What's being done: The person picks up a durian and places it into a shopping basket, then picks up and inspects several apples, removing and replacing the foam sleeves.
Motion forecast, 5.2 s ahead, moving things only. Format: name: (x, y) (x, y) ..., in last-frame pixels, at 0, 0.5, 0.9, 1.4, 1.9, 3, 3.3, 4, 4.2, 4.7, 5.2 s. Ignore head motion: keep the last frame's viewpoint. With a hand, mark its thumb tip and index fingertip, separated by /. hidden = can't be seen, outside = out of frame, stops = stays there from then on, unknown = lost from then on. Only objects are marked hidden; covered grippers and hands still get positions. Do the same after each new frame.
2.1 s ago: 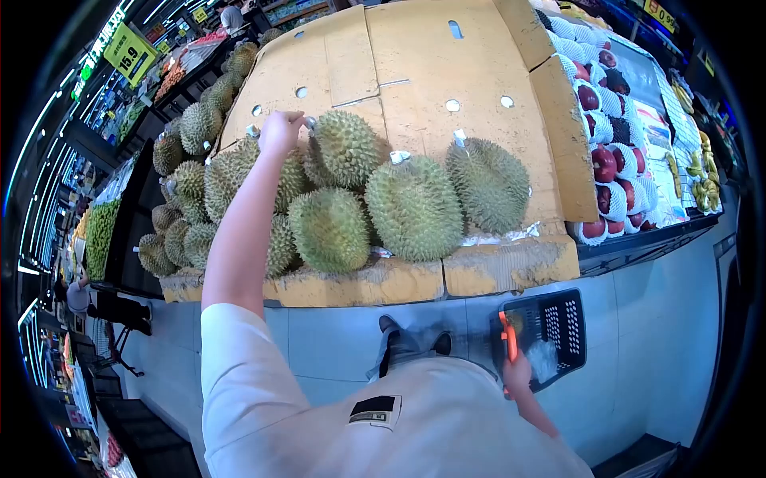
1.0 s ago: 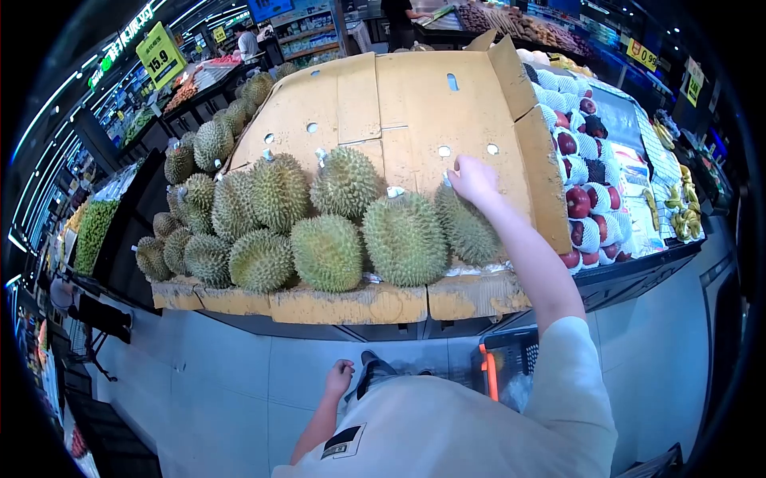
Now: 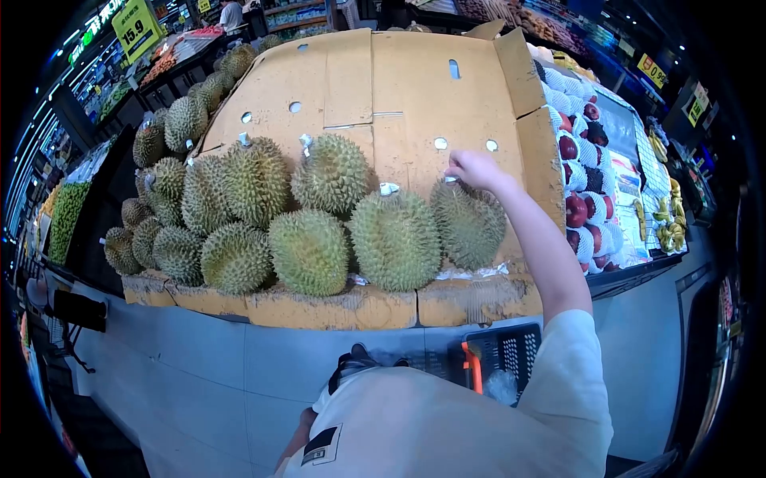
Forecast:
spiky green durian: (468, 222) (471, 223) (473, 223) (475, 225) (473, 225) (497, 250) (502, 261) (506, 281) (506, 285) (503, 265) (480, 251)
left hand: (325, 413)/(317, 409) (319, 389)/(317, 381) (317, 373)/(319, 371) (312, 386)/(315, 384) (333, 388)/(329, 383) (331, 378)/(331, 376) (328, 377)/(327, 380) (328, 372)/(329, 375) (328, 367)/(327, 373) (334, 370)/(335, 371) (332, 390)/(331, 387)
right hand: (447, 173)/(456, 171) (445, 176)/(461, 174) (443, 173)/(455, 173) (439, 171)/(453, 168) (441, 176)/(455, 174) (528, 210)/(534, 229) (537, 236)/(542, 251) (536, 274)/(544, 294) (540, 281)/(547, 301) (538, 254)/(548, 269) (482, 201)/(484, 204)

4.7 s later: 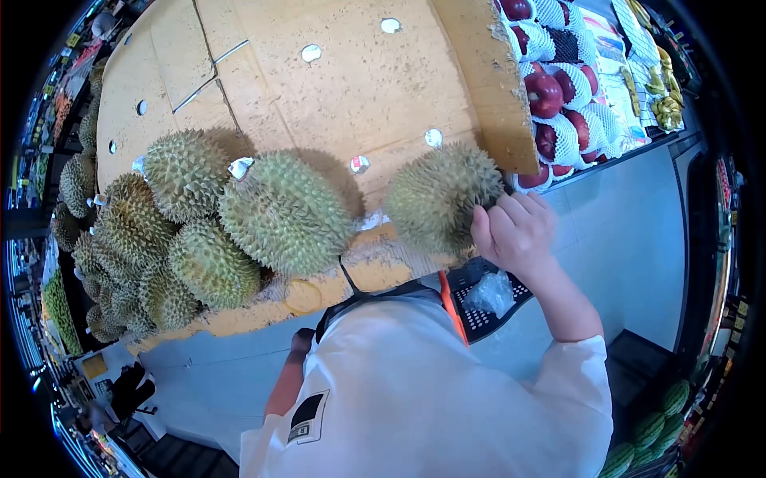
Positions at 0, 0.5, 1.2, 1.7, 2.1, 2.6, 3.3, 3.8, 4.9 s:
spiky green durian: (443, 198) (402, 192) (370, 170) (371, 154) stops
black shopping basket with orange handle: (485, 299) (485, 299) (485, 299) (485, 299) (485, 299) (485, 299) (479, 302) (499, 300) (492, 284)
left hand: (312, 333)/(314, 331) (319, 350)/(319, 345) (327, 359)/(325, 362) (291, 342)/(300, 354) (259, 396)/(249, 393) (312, 410)/(312, 411) (312, 336)/(318, 332) (341, 381)/(335, 377) (347, 337)/(346, 330)
right hand: (481, 207)/(502, 231) (368, 134)/(375, 137) (289, 120)/(322, 103) (293, 304)/(320, 319) (264, 357)/(261, 355) (376, 339)/(372, 327) (459, 326)/(471, 324) (449, 318)/(452, 321) (448, 321)/(455, 318)

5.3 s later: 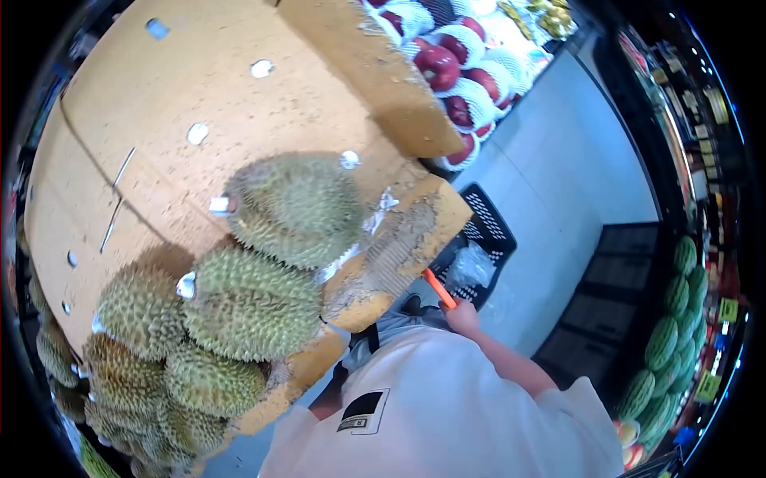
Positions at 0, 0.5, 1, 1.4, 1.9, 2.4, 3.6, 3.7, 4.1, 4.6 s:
black shopping basket with orange handle: (470, 251) (480, 242) (507, 225) (535, 214) (546, 208) (529, 205) (528, 177) stops
left hand: (342, 373)/(340, 368) (313, 387)/(311, 383) (331, 372)/(327, 368) (380, 368)/(375, 363) (410, 360)/(404, 357) (426, 306)/(422, 304) (431, 296)/(433, 293) (430, 300)/(432, 297) (428, 297)/(427, 295) (449, 281)/(446, 279)
right hand: (440, 305)/(448, 304) (459, 287)/(463, 287) (509, 245)/(513, 245) (543, 224)/(543, 223) (557, 219)/(554, 221) (550, 221)/(553, 219) (563, 106)/(568, 123) (560, 84)/(561, 99) (474, 77)/(462, 39) (450, 88)/(429, 45)

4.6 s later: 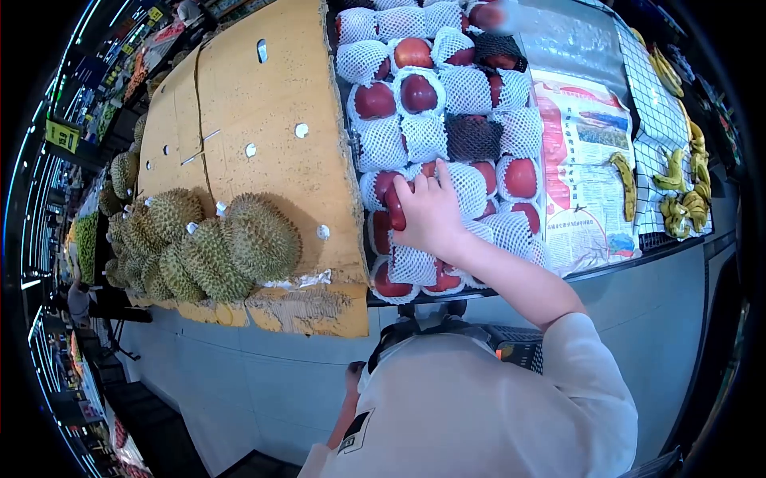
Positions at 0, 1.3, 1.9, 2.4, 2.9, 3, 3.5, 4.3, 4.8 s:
large dark red apple: (401, 203) (408, 254) (346, 288) (362, 287) (367, 297) (372, 305) (367, 324) (369, 335) (372, 299)
left hand: (361, 365)/(363, 363) (341, 273)/(383, 249) (352, 336)/(321, 247) (342, 327)/(346, 250) (354, 332)/(344, 271) (367, 343)/(346, 279) (387, 376)/(325, 296) (384, 390)/(324, 303) (397, 335)/(304, 293)
right hand: (400, 233)/(404, 180) (465, 234)/(414, 209) (425, 279)/(412, 241) (382, 324)/(391, 248) (378, 317)/(376, 252) (381, 318)/(369, 255) (389, 348)/(351, 269) (388, 374)/(350, 279) (388, 357)/(381, 256)

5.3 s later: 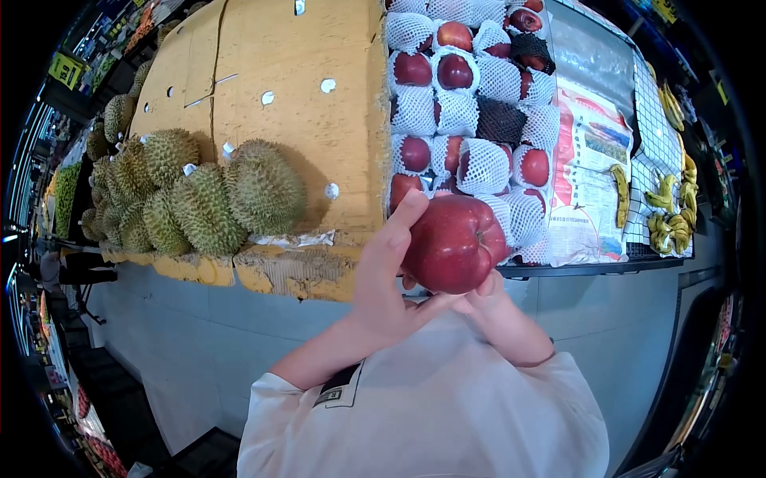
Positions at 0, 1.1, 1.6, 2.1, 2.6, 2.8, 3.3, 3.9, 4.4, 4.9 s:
large dark red apple: (452, 244) (423, 262) (425, 264) (419, 250) (406, 249) (393, 251) (435, 257) (408, 262) (414, 271) (444, 275)
left hand: (458, 293)/(411, 216) (404, 285)/(406, 215) (397, 284)/(410, 222) (383, 270)/(410, 219) (351, 259)/(415, 217) (340, 269)/(410, 214) (452, 303)/(402, 223) (364, 239)/(417, 233) (438, 316)/(380, 216) (456, 312)/(435, 253)
right hand: (489, 283)/(428, 200) (436, 310)/(423, 207) (437, 309)/(426, 207) (431, 301)/(428, 205) (429, 293)/(432, 201) (447, 283)/(444, 199) (451, 307)/(436, 207) (434, 312)/(454, 233) (479, 281)/(447, 220) (470, 310)/(437, 230)

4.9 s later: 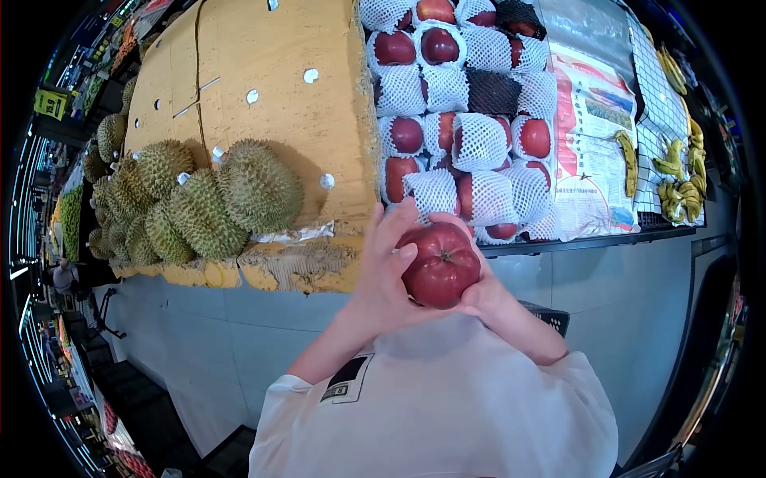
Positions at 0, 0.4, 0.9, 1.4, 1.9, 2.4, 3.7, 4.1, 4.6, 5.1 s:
large dark red apple: (438, 264) (453, 255) (425, 248) (427, 233) (435, 234) (435, 240) (554, 202) (555, 218) (499, 226) (375, 226)
left hand: (457, 300)/(421, 244) (410, 301)/(379, 200) (399, 264)/(431, 214) (384, 215)/(441, 221) (390, 218)/(445, 231) (397, 225)/(446, 232) (443, 269)/(426, 239) (468, 260)/(457, 233) (497, 279)/(458, 208) (346, 239)/(386, 207)
right hand: (468, 300)/(430, 215) (451, 314)/(467, 205) (442, 304)/(449, 208) (456, 215)/(430, 194) (459, 207)/(433, 195) (456, 213)/(431, 200) (581, 231)/(538, 179) (580, 248)/(545, 185) (499, 279)/(512, 184) (410, 272)/(453, 197)

